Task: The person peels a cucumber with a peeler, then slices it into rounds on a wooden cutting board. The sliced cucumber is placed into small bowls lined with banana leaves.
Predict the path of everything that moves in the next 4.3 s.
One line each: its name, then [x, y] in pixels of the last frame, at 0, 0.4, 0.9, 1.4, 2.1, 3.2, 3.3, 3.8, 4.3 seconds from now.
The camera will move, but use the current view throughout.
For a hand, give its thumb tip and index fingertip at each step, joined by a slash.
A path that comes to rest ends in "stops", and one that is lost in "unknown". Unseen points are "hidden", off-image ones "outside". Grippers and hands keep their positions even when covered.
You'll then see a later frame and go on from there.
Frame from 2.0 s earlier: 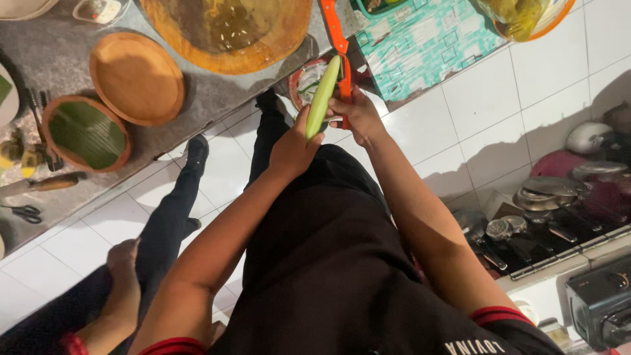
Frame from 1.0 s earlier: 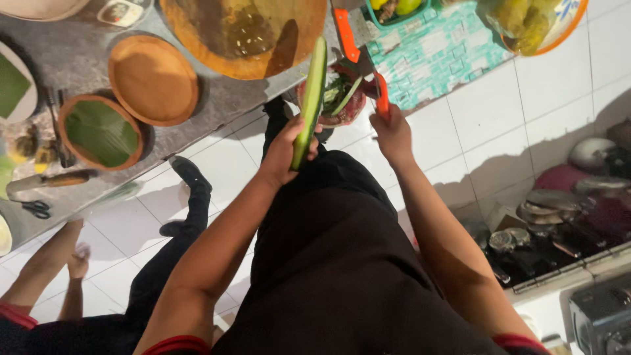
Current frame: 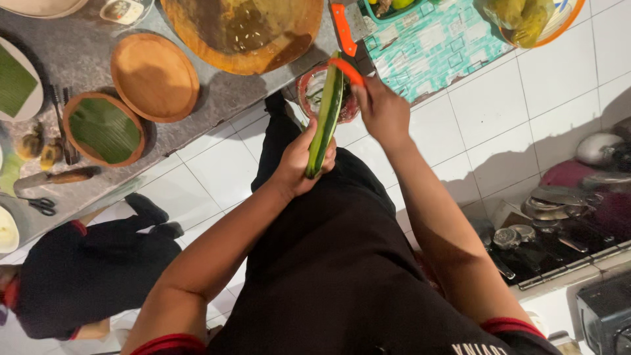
cucumber: [327, 116] [333, 113] [313, 121] [237, 74] [220, 9] [214, 8] [216, 8] outside outside
orange peeler: [351, 75] [364, 79] [369, 86] [417, 46] [431, 43] stops
cleaver with orange handle: [336, 5] [336, 5] [336, 5] [336, 5] outside [309, 45] [336, 50] [381, 106] [381, 93]
left hand: [312, 119]/[328, 140] [322, 119]/[336, 128] [308, 127]/[311, 119] [234, 104]/[222, 78] [205, 20]/outside [267, 27]/[273, 5] [278, 26]/[284, 1] [317, 102]/[323, 72] [275, 316]/[322, 331]
right hand: [353, 86]/[361, 81] [361, 73]/[356, 81] [353, 94]/[358, 92] [388, 46]/[414, 31] [329, 33]/[354, 4] [315, 72]/[326, 77] [334, 78]/[344, 85] [373, 126]/[377, 138] [377, 119]/[383, 130]

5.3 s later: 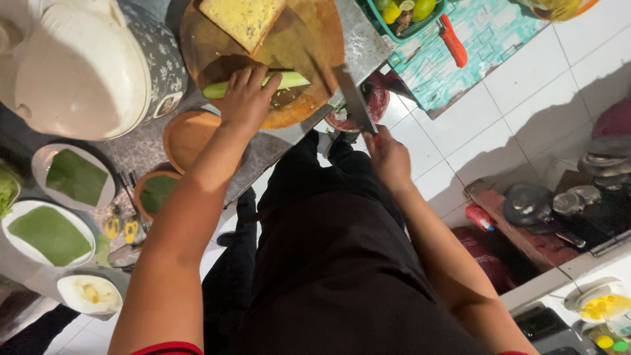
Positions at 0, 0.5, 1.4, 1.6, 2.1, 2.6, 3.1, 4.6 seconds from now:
cucumber: [254, 85] [248, 86] [241, 84] [238, 85] [235, 85] [231, 85] [228, 88] [222, 89]
cleaver with orange handle: [357, 106] [319, 93] [310, 89] [312, 88] [309, 91] [302, 90] [302, 92] [291, 95]
left hand: [270, 85]/[282, 66] [286, 90]/[292, 74] [282, 86]/[286, 69] [280, 85]/[284, 70] [279, 87]/[282, 70] [274, 84]/[277, 71] [271, 86]/[272, 77] [263, 91]/[263, 78]
right hand: [365, 134]/[372, 130] [346, 117]/[353, 116] [332, 111]/[341, 110] [330, 112]/[340, 110] [327, 116]/[337, 114] [322, 115]/[331, 108] [318, 115]/[328, 112] [308, 120]/[321, 116]

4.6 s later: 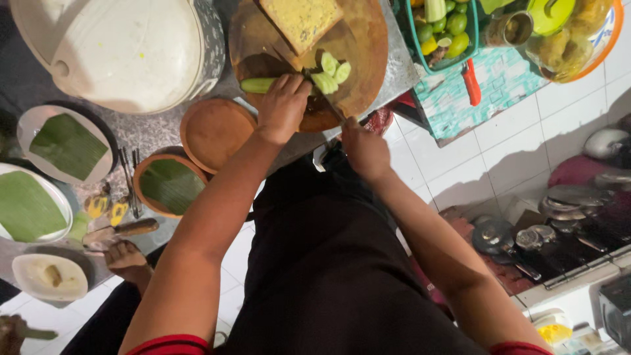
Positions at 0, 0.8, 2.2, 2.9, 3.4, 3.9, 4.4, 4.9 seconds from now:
cucumber: [276, 87] [277, 87] [270, 84] [269, 85] [266, 85] [266, 86] stops
cleaver with orange handle: [330, 104] [328, 104] [316, 97] [313, 95] [307, 93] [304, 94] [298, 95] [293, 95]
left hand: [307, 94]/[311, 83] [297, 95]/[303, 80] [295, 92]/[297, 85] [288, 95]/[292, 84] [285, 92]/[290, 80] [282, 91]/[286, 77] [278, 90]/[281, 78] [274, 88]/[276, 77]
right hand: [343, 130]/[354, 128] [344, 133]/[354, 135] [332, 126]/[343, 127] [326, 121]/[336, 120] [323, 121]/[334, 118] [320, 121]/[331, 117] [312, 119]/[321, 116] [308, 118]/[318, 113]

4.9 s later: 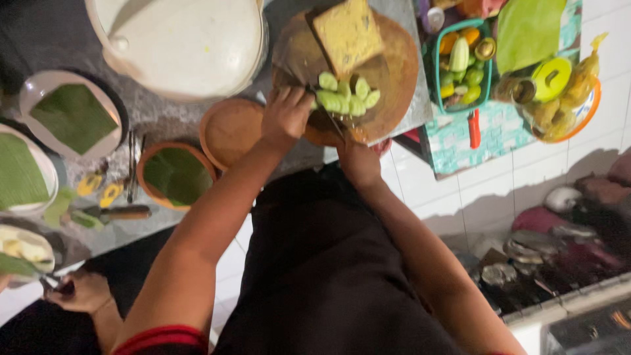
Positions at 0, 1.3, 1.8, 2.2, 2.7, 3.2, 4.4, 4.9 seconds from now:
cucumber: [298, 101] [295, 98] [297, 97] [290, 94] [283, 96] [304, 74] [296, 76] [296, 76]
cleaver with orange handle: [326, 113] [319, 112] [325, 116] [315, 114] [390, 106] [409, 84] [402, 75] [402, 75]
bunch of cucumber slices: hidden hidden hidden hidden [320, 100] [320, 100] [313, 110] [285, 166]
left hand: [309, 104]/[314, 94] [298, 98]/[306, 87] [294, 101]/[301, 91] [294, 104]/[296, 94] [286, 100]/[279, 85] [316, 102]/[325, 75] [323, 115]/[308, 94] [290, 169]/[281, 161]
right hand: [337, 137]/[345, 134] [327, 135]/[339, 134] [337, 142]/[347, 143] [316, 131]/[328, 131] [379, 127]/[390, 120] [369, 101]/[379, 83] [309, 120]/[304, 101] [272, 184]/[269, 168]

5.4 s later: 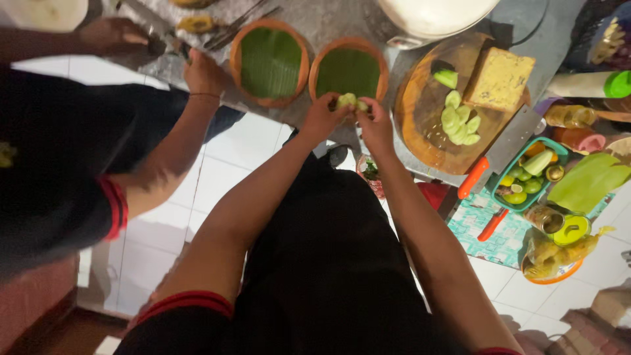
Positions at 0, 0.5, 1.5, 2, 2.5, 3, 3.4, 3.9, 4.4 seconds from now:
bunch of cucumber slices: [351, 103] [365, 61] stops
bunch of cucumber slices: [452, 121] [452, 121] [452, 121] [456, 123] [440, 124] [364, 73] [359, 69] [355, 65] [353, 76]
bunch of cucumber slices: hidden hidden hidden hidden [464, 121] [464, 121] [464, 121] [464, 121] [473, 131]
left hand: [357, 101]/[348, 91] [375, 48]/[367, 32] [369, 69]/[372, 33] [403, 77]/[408, 57] [452, 124]/[452, 101] [388, 61]/[379, 36] [372, 55]/[371, 23] [370, 38]/[364, 8] [426, 108]/[429, 81]
right hand: [347, 91]/[349, 78] [367, 37]/[375, 28] [381, 59]/[394, 48] [455, 100]/[478, 87] [450, 113]/[463, 99] [374, 57]/[379, 42] [377, 47]/[387, 34] [389, 40]/[392, 23] [465, 125]/[486, 117]

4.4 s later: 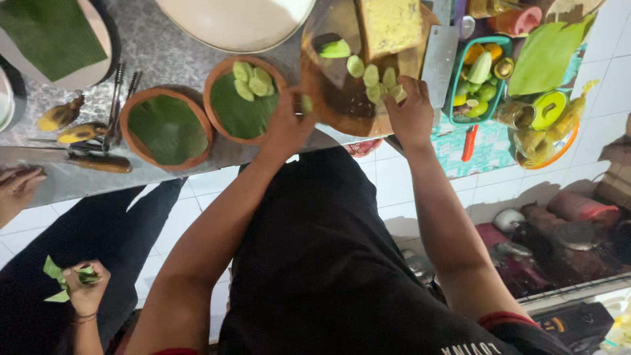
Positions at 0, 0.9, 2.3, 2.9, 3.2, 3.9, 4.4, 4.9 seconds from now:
bunch of cucumber slices: [385, 89] [372, 101] [102, 124] [115, 119] [128, 117] [132, 120] [157, 113] [157, 113]
left hand: [319, 106]/[306, 77] [375, 111]/[366, 84] [115, 120]/[88, 101] [110, 108]/[74, 91] [139, 119]/[114, 105] [137, 119]/[106, 110] [159, 134]/[129, 124] [362, 86]/[382, 63]
right hand: [372, 90]/[387, 71] [362, 114]/[368, 96] [91, 120]/[57, 95] [103, 114]/[94, 88] [177, 105]/[169, 91] [93, 120]/[81, 104] [237, 123]/[238, 110] [381, 93]/[399, 64]

